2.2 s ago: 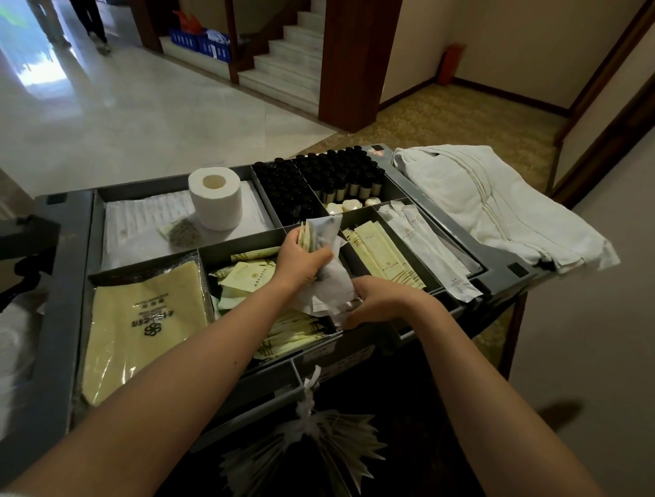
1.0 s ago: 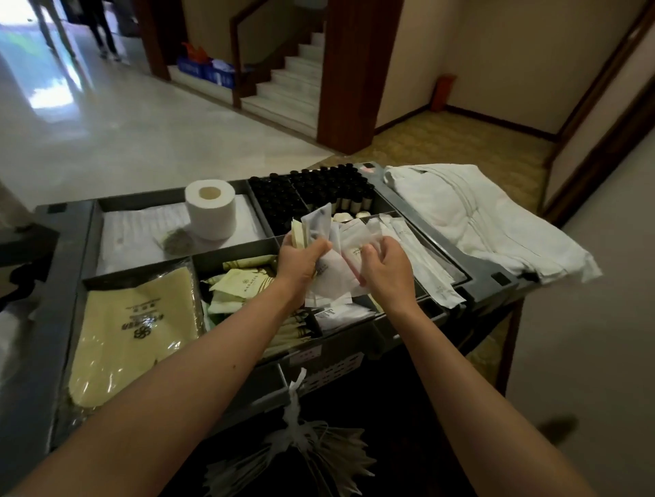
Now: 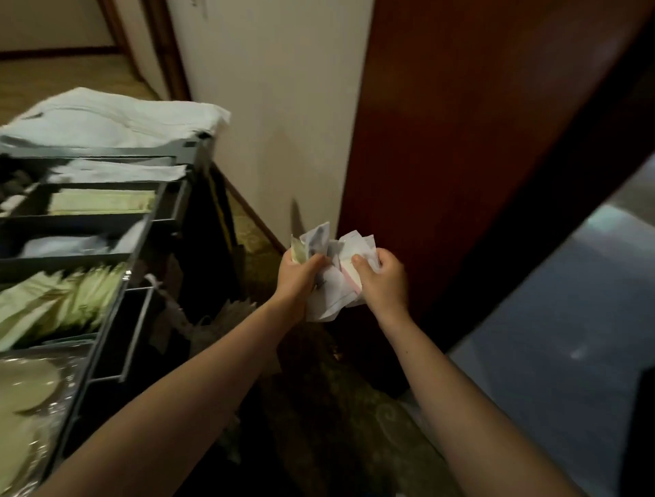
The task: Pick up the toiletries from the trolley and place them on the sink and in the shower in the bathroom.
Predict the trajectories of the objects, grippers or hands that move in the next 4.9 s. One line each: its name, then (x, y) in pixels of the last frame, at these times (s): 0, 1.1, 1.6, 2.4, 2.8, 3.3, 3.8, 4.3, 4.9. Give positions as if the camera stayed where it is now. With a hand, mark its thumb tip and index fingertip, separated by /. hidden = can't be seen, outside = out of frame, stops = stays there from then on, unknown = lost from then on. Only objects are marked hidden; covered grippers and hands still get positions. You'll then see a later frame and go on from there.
small yellow sachets bundle: (298, 250) outside outside outside outside outside outside outside outside
translucent white razor packets: (323, 279) outside outside outside outside outside outside outside outside
white packets with red strip: (357, 257) outside outside outside outside outside outside outside outside
left hand: (328, 259)/(322, 248) outside outside outside outside outside outside outside outside
right hand: (356, 255)/(360, 268) outside outside outside outside outside outside outside outside

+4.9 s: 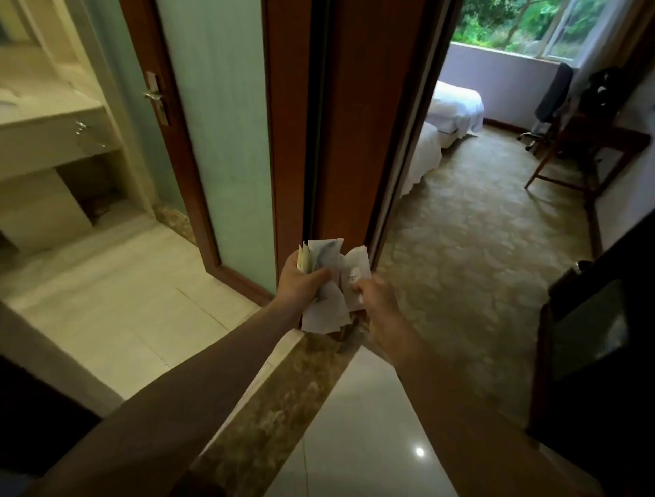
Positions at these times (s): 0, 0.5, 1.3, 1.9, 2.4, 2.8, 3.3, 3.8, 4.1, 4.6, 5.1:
small yellow sachets bundle: (304, 258) (240, 189) (160, 162) (63, 130) (10, 105) (9, 85) (3, 65) outside (3, 61) (14, 77) (18, 78)
translucent white razor packets: (326, 290) (265, 208) (187, 173) (91, 143) (40, 116) (36, 97) (23, 76) (15, 70) (19, 68) (29, 81) (31, 83)
white packets with red strip: (355, 275) (282, 185) (199, 138) (96, 112) (38, 85) (31, 65) (20, 52) (16, 50) (22, 52) (30, 63) (30, 63)
left hand: (328, 273)/(322, 258) (262, 197)/(257, 186) (182, 162)/(166, 158) (87, 130)/(70, 127) (34, 108)/(21, 103) (30, 88)/(17, 84) (20, 68)/(13, 65) (12, 63)/(6, 59) (16, 63)/(13, 59) (26, 78)/(20, 75) (28, 78)/(19, 76)
right hand: (357, 285)/(352, 277) (282, 202)/(276, 196) (195, 162)/(190, 161) (99, 136)/(97, 135) (46, 108)/(42, 105) (39, 90)/(35, 87) (30, 73)/(29, 72) (28, 70)/(27, 69) (31, 70)/(32, 72) (37, 78)/(41, 85) (42, 82)/(39, 82)

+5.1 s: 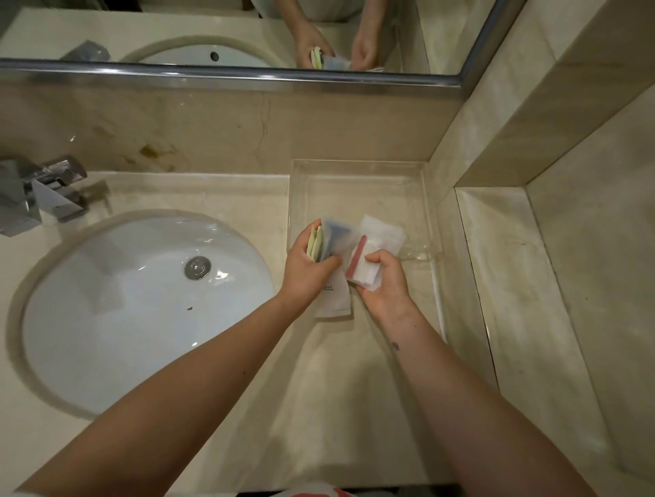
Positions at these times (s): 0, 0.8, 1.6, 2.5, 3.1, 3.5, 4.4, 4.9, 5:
small yellow sachets bundle: (314, 243) (316, 322) (309, 337) (258, 281) (273, 282) (306, 296) (324, 273) stops
translucent white razor packets: (334, 275) (333, 365) (332, 381) (281, 315) (300, 317) (346, 321) (376, 287) (362, 283) (362, 281)
white packets with red strip: (372, 252) (377, 352) (382, 386) (313, 289) (311, 279) stops
clear acrylic drawer tray: (360, 218) (365, 287) (366, 313) stops
left hand: (336, 258)/(326, 226) (336, 338)/(339, 309) (335, 350)/(336, 333) (282, 292)/(281, 277) (312, 293)/(303, 269) (343, 314)/(337, 279) (340, 286)/(342, 274) stops
right hand: (365, 262)/(359, 249) (371, 341)/(365, 326) (381, 358)/(379, 347) (320, 288)/(324, 282) (315, 264)/(305, 283) (341, 292)/(335, 296) (381, 287)/(374, 270) (370, 285)/(363, 268) (376, 282)/(362, 256)

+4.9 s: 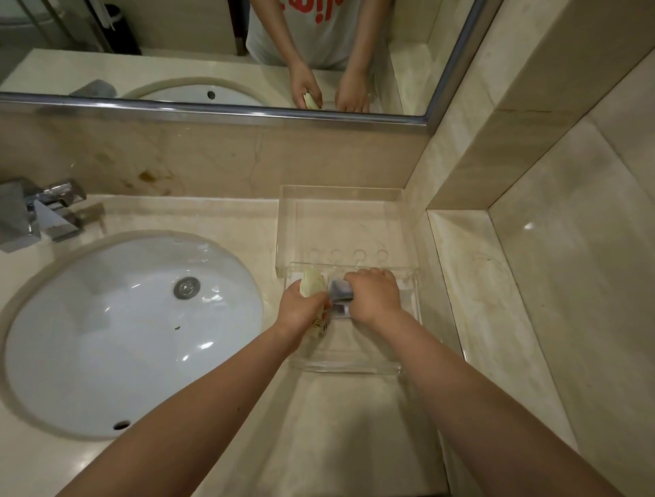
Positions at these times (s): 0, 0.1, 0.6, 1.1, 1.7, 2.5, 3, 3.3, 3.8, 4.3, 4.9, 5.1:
small yellow sachets bundle: (313, 289) (313, 289) (307, 298) (307, 302) (308, 299) (325, 309) (326, 316) (307, 322) (307, 322) (307, 322) hidden hidden
translucent white razor packets: (346, 296) (346, 294) (343, 295) (382, 294) (382, 294) (351, 302) (352, 295) (356, 298) (356, 319) (356, 319) hidden hidden
left hand: (323, 297)/(326, 289) (323, 298)/(325, 291) (303, 287)/(310, 282) (311, 291)/(309, 283) (296, 289)/(287, 289) (320, 314)/(334, 286) (313, 304)/(330, 276) (329, 296)/(339, 281) (365, 394)/(378, 382) outside unknown
right hand: (354, 299)/(348, 284) (359, 296)/(346, 272) (354, 299)/(344, 270) (312, 288)/(317, 302) (327, 295)/(326, 280) (364, 306)/(362, 283) (356, 303)/(362, 269) (362, 310)/(368, 281) (394, 448)/(411, 421) outside unknown

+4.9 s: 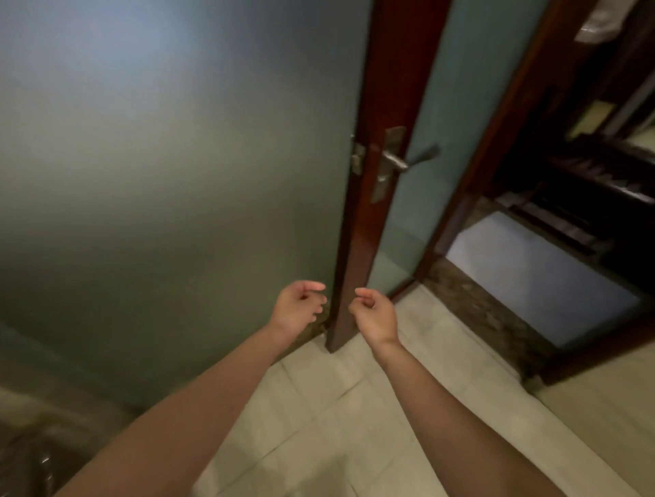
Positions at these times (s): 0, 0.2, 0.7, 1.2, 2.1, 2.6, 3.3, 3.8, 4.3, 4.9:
left hand: (321, 299)/(322, 288) (410, 296)/(409, 286) (532, 281)/(536, 274) (581, 209)/(582, 209) outside outside outside outside outside unknown
right hand: (353, 307)/(352, 294) (440, 305)/(440, 294) (563, 294)/(565, 288) (602, 227)/(605, 226) outside outside outside outside outside unknown

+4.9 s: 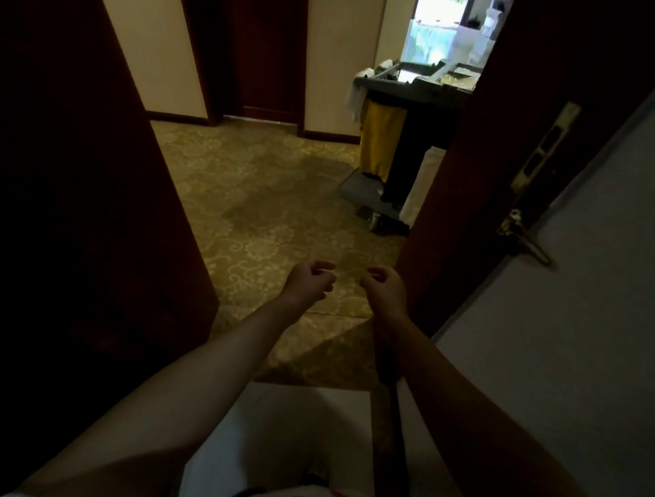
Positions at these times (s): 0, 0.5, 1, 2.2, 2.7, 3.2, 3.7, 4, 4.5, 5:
long yellow packets: hidden hidden (544, 106) (544, 106) (544, 106) (544, 106) (541, 106) (542, 102) (554, 91) (555, 99)
left hand: (333, 275)/(335, 268) (365, 195)/(367, 192) (376, 138)/(379, 136) (470, 101)/(475, 99) (509, 89)/(515, 88) (527, 93)/(534, 91) (541, 95)/(547, 92) (544, 95)/(547, 92) (556, 85)/(553, 95) (558, 93)/(555, 99)
right hand: (362, 276)/(367, 267) (389, 200)/(393, 197) (392, 145)/(400, 144) (482, 105)/(491, 106) (521, 93)/(529, 94) (542, 97)/(549, 94) (541, 109)/(550, 104) (543, 106)/(550, 98) (556, 93)/(563, 88) (565, 105)/(572, 105)

